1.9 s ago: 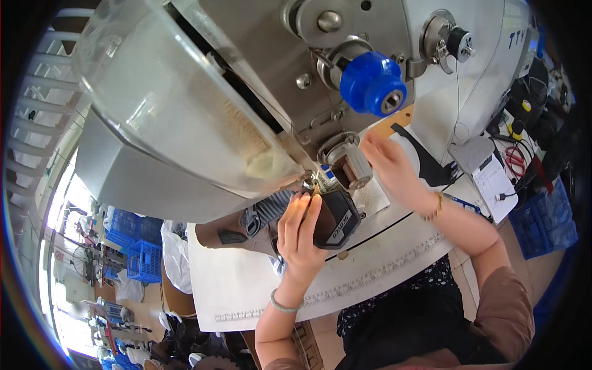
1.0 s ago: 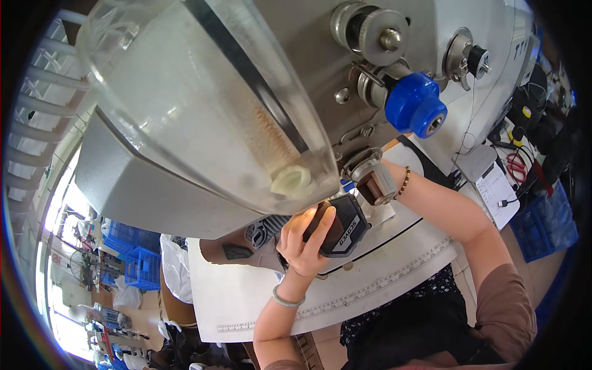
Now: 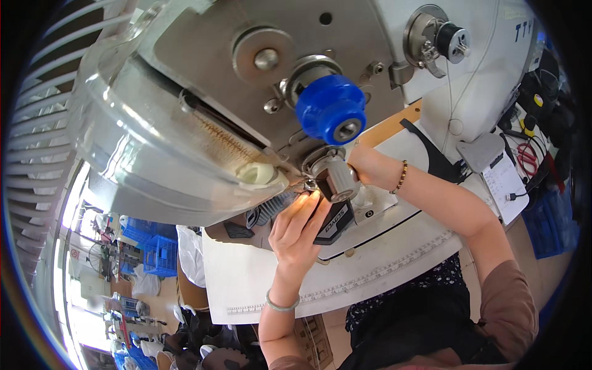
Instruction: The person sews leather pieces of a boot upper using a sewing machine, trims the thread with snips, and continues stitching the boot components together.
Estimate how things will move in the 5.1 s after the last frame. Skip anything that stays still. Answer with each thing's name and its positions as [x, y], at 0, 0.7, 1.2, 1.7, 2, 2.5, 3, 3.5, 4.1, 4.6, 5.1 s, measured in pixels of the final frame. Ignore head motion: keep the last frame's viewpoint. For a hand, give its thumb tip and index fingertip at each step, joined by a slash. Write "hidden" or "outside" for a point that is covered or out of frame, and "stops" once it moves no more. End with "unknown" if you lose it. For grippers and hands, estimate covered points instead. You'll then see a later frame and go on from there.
brown and black leather boot upper: [268, 218] [264, 231] [263, 220] [318, 215] [315, 204] [310, 195] [313, 190] [318, 189] [325, 185] stops
left hand: [318, 222]/[326, 204] [314, 226]/[331, 198] [309, 219]/[328, 196] [314, 215]/[321, 197] [285, 219]/[288, 205] [311, 200]/[317, 194] [311, 197]/[316, 192] [309, 196]/[314, 185] [316, 198]/[317, 194] [320, 197]/[319, 189] [316, 194]/[318, 183]
right hand: [323, 150]/[321, 155] [329, 138]/[326, 151] [330, 152]/[321, 147] [332, 146]/[329, 141] [338, 145]/[340, 145] [346, 147]/[343, 140] [347, 151]/[346, 142] [342, 162]/[353, 164] [381, 178]/[370, 168] [361, 179]/[345, 179] [361, 180]/[345, 180]

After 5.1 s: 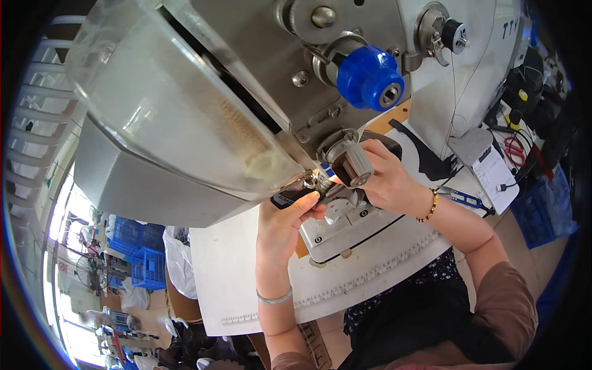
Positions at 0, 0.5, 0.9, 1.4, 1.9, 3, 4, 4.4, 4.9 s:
brown and black leather boot upper: [316, 183] [311, 183] [315, 186] [310, 186] [303, 191] [294, 200] [259, 221] [252, 218] [257, 216]
blue-handled thread snips: [462, 199] [462, 199] [462, 199] [462, 199] [462, 199] [450, 196] [347, 188] [341, 192] [338, 195]
left hand: [311, 194]/[312, 183] [312, 195]/[311, 191] [313, 196]/[312, 190] [306, 193]/[305, 186] [295, 190]/[304, 185] [281, 189]/[284, 188] [282, 199]/[279, 193] stops
right hand: [355, 178]/[341, 178] [357, 175]/[338, 177] [357, 168]/[338, 175] [356, 169]/[336, 173] [354, 168]/[338, 173] [458, 205]/[457, 190] [355, 200]/[357, 189] [348, 205]/[348, 187] [353, 210]/[350, 190]

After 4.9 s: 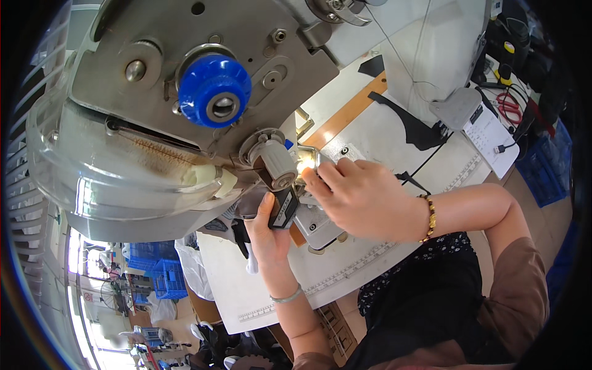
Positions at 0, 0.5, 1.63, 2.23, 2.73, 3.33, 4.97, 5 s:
brown and black leather boot upper: [242, 215] [227, 229] [234, 233] [233, 234] [230, 236] [231, 235] [309, 281] [314, 278]
blue-handled thread snips: [303, 185] [348, 177] [331, 217] [329, 210] [327, 207] [390, 193] [411, 184] [411, 184]
left hand: [267, 196]/[261, 186] [273, 197]/[260, 186] [279, 196]/[268, 186] [274, 194]/[263, 182] [268, 188]/[260, 179] [265, 185]/[256, 177] [220, 310]/[212, 300] [223, 291]/[213, 276]
right hand: [333, 195]/[325, 175] [358, 194]/[355, 162] [333, 195]/[307, 197] [329, 198]/[303, 196] [329, 192]/[296, 186] [395, 204]/[392, 185] [296, 227]/[326, 239] [298, 226]/[330, 237]

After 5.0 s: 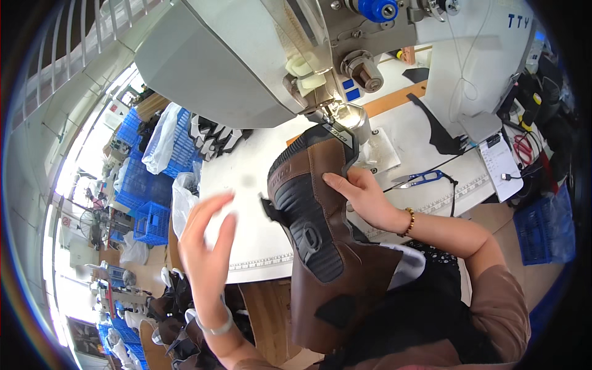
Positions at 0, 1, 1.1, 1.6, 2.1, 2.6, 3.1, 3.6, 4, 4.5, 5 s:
brown and black leather boot upper: [321, 233] [285, 212] [284, 209] [291, 207] [294, 209] [292, 204] [288, 207] [284, 203] [284, 198] [310, 222] [308, 231]
left hand: [230, 219]/[226, 200] [314, 142]/[307, 118] [311, 145]/[306, 114] [325, 150]/[314, 137] [328, 142]/[319, 128] [327, 140]/[311, 117] [315, 143]/[302, 113] [304, 144]/[292, 116] [298, 141]/[287, 118] [308, 147]/[305, 130] [305, 146]/[310, 132]
right hand: [323, 176]/[346, 198] [308, 191]/[317, 198] [322, 200]/[326, 197] [353, 159]/[345, 150] [357, 160]/[344, 150] [355, 159]/[342, 143] [355, 160]/[337, 147] [352, 157]/[335, 137] [352, 158]/[332, 137] [348, 159]/[331, 145] [346, 158]/[334, 144]

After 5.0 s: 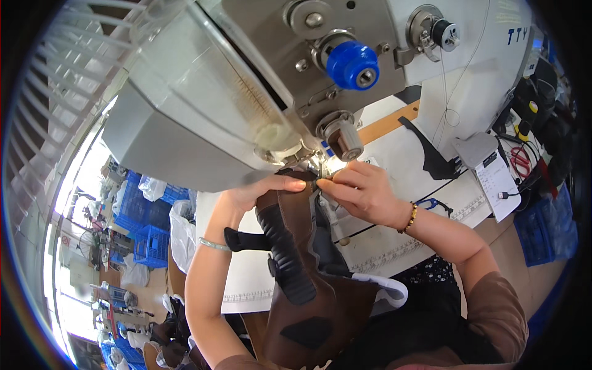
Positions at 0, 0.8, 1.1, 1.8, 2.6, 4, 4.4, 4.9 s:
brown and black leather boot upper: [301, 268] [341, 271] [339, 269] [335, 259] [347, 254] [379, 218] [375, 221] [367, 228]
left hand: [295, 185]/[300, 169] [309, 190]/[310, 181] [307, 188]/[307, 174] [296, 179]/[300, 171] [297, 183]/[303, 173] [310, 180]/[311, 178] [277, 199]/[262, 185] [379, 231]/[302, 207]
right hand: [337, 196]/[323, 185] [358, 260]/[375, 255] [356, 257]/[369, 251] [352, 248]/[363, 242] [358, 233]/[376, 228] [383, 183]/[406, 172] [382, 192]/[401, 181] [374, 203]/[392, 200]

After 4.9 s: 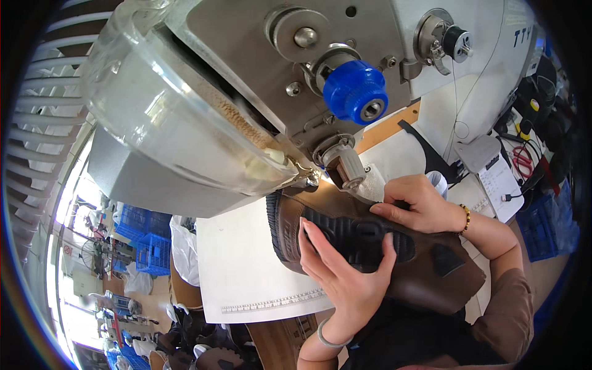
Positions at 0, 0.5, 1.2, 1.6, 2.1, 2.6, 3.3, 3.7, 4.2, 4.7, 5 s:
brown and black leather boot upper: [370, 242] [347, 262] [325, 261] [323, 257] [328, 249] [323, 253] [314, 256] [299, 250] [290, 239] [293, 240] [286, 243]
left hand: [382, 244]/[302, 227] [313, 272]/[244, 242] [295, 261]/[233, 228] [289, 250]/[232, 216] [286, 245]/[242, 216] [278, 237]/[241, 219] [264, 208]/[247, 187] [258, 191]/[259, 188] [219, 190]/[219, 187] [174, 264]/[173, 246] [365, 235]/[332, 204]
right hand: [376, 216]/[394, 212] [359, 234]/[374, 235] [344, 238]/[359, 236] [340, 230]/[353, 227] [340, 216]/[353, 212] [345, 223]/[361, 218] [337, 214]/[344, 209] [335, 215]/[339, 204] [337, 216]/[344, 210] [355, 153]/[356, 169] [325, 158]/[323, 170]

